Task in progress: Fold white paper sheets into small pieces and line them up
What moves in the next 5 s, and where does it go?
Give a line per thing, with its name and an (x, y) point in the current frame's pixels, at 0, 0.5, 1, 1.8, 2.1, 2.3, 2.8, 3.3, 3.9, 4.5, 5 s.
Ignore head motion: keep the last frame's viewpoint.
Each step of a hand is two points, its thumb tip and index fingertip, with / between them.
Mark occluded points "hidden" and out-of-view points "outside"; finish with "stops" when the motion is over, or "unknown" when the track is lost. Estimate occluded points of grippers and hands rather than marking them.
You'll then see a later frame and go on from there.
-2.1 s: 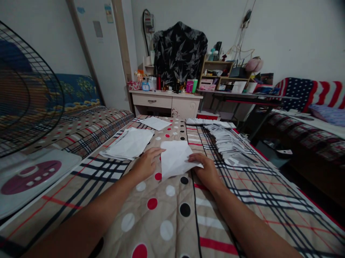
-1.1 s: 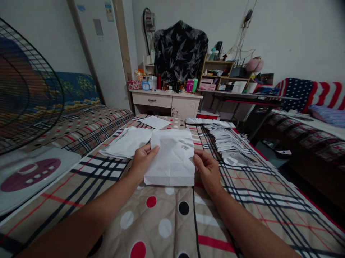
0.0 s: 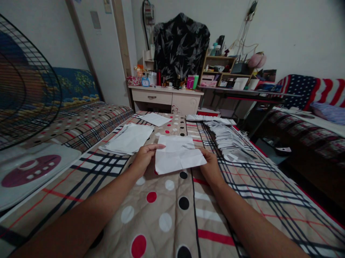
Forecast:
white paper sheet: (177, 155) (178, 148) (178, 159) (175, 161) (183, 143) (181, 144) (173, 145) (170, 140) (173, 150) (172, 152) (175, 145)
left hand: (161, 151)/(164, 147) (168, 153)/(163, 156) (170, 157)/(161, 140) (161, 147)/(158, 148) (163, 151)/(159, 140) (167, 158)/(168, 142) (158, 148)/(163, 145) (164, 145)/(160, 141) (160, 143)/(149, 134) (174, 169)/(175, 155) (165, 151)/(167, 157)
right hand: (190, 155)/(189, 152) (190, 153)/(200, 163) (189, 155)/(195, 143) (190, 154)/(197, 161) (196, 149)/(200, 152) (192, 151)/(196, 151) (192, 150)/(192, 147) (189, 153)/(194, 139) (184, 160)/(177, 159) (187, 162)/(177, 153) (190, 157)/(188, 142)

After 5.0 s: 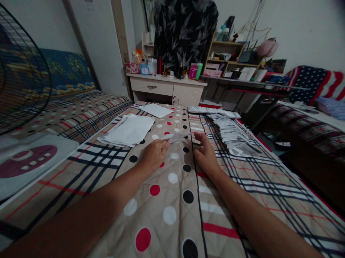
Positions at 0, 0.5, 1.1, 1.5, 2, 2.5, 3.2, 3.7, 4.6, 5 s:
white paper sheet: (178, 138) (192, 150) (182, 153) (178, 146) (179, 146) (178, 149) (184, 142) (174, 157) (175, 145) (175, 145)
left hand: (169, 144)/(170, 150) (178, 157)/(189, 153) (164, 153)/(174, 152) (172, 157)/(174, 156) (174, 154)/(173, 155) (170, 153)/(167, 140) (174, 145)/(172, 144) (164, 144)/(169, 144) (174, 162)/(180, 156) (179, 165)/(180, 154)
right hand: (194, 151)/(193, 135) (202, 135)/(190, 140) (191, 148)/(190, 145) (181, 160)/(177, 157) (184, 153)/(184, 157) (185, 156)/(193, 144) (176, 153)/(180, 152) (187, 148)/(186, 145) (196, 151)/(190, 144) (187, 153)/(184, 153)

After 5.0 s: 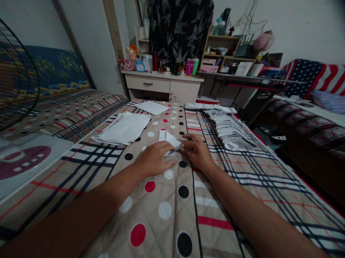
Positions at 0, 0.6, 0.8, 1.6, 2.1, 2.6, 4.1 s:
white paper sheet: (170, 141) (173, 142) (171, 143) (171, 141) (169, 132) (172, 143) (175, 145)
left hand: (175, 161)/(175, 150) (169, 153)/(167, 146) (169, 153)/(167, 141) (170, 149)/(166, 128) (172, 140)/(167, 136) (173, 144)/(167, 141) (163, 143)/(164, 137)
right hand: (182, 149)/(180, 149) (177, 147)/(183, 137) (179, 147)/(185, 131) (179, 143)/(183, 139) (169, 148)/(177, 148) (175, 147)/(178, 145) (191, 144)/(190, 135)

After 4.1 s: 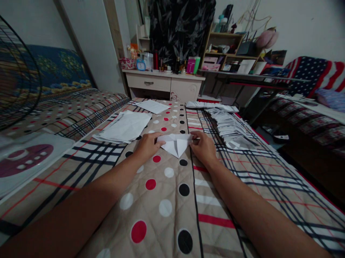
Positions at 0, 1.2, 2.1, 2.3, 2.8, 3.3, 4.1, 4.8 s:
white paper sheet: (176, 144) (176, 145) (177, 145) (175, 144) (176, 141) (176, 140) (176, 136) (174, 142)
left hand: (164, 142)/(164, 136) (165, 144)/(170, 145) (171, 148)/(170, 148) (169, 148)/(166, 132) (169, 139)/(163, 133) (165, 139)/(169, 132) (168, 138)/(172, 138) (168, 134)/(165, 132)
right hand: (192, 143)/(191, 134) (188, 144)/(183, 144) (187, 143)/(190, 137) (185, 144)/(190, 133) (186, 140)/(188, 140) (188, 136)/(187, 139) (186, 135)/(183, 134) (182, 139)/(183, 137)

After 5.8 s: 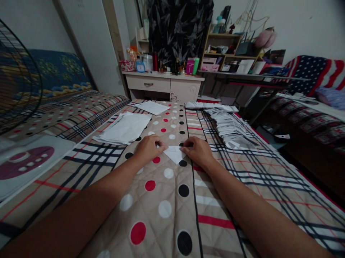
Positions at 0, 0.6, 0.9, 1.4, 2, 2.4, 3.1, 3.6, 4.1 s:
white paper sheet: (175, 153) (177, 152) (175, 153) (180, 146) (177, 143) (176, 146) (165, 144) (166, 148) (171, 136)
left hand: (167, 146)/(163, 147) (180, 142)/(179, 144) (176, 144)/(170, 147) (169, 140)/(164, 142) (169, 132)/(165, 134) (180, 138)/(172, 137) (161, 125)/(158, 133) (156, 122)/(153, 131) (177, 134)/(172, 133)
right hand: (181, 148)/(184, 146) (182, 142)/(183, 144) (181, 143)/(184, 146) (191, 137)/(194, 141) (185, 139)/(187, 143) (181, 140)/(183, 143) (174, 153)/(178, 151) (178, 156)/(180, 153) (178, 146)/(182, 145)

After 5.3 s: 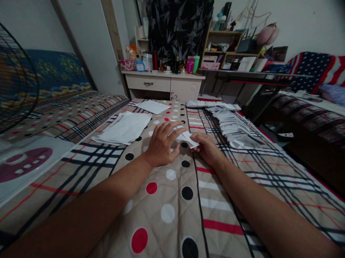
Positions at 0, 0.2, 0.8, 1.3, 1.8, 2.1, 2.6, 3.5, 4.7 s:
white paper sheet: (185, 138) (183, 144) (177, 134) (176, 135) (180, 134) (180, 132) (179, 138) (179, 138) (183, 138)
left hand: (179, 145)/(187, 130) (178, 142)/(184, 139) (174, 128)/(170, 128) (170, 129)/(167, 130) (169, 127)/(165, 127) (184, 136)/(182, 138) (183, 136)/(179, 142) (182, 136)/(178, 143) (175, 147)/(182, 142)
right hand: (190, 138)/(192, 141) (186, 140)/(189, 146) (189, 135)/(190, 132) (192, 134)/(192, 134) (185, 140)/(191, 149) (184, 141)/(180, 139) (182, 139)/(177, 139) (182, 140)/(177, 141) (188, 142)/(185, 145)

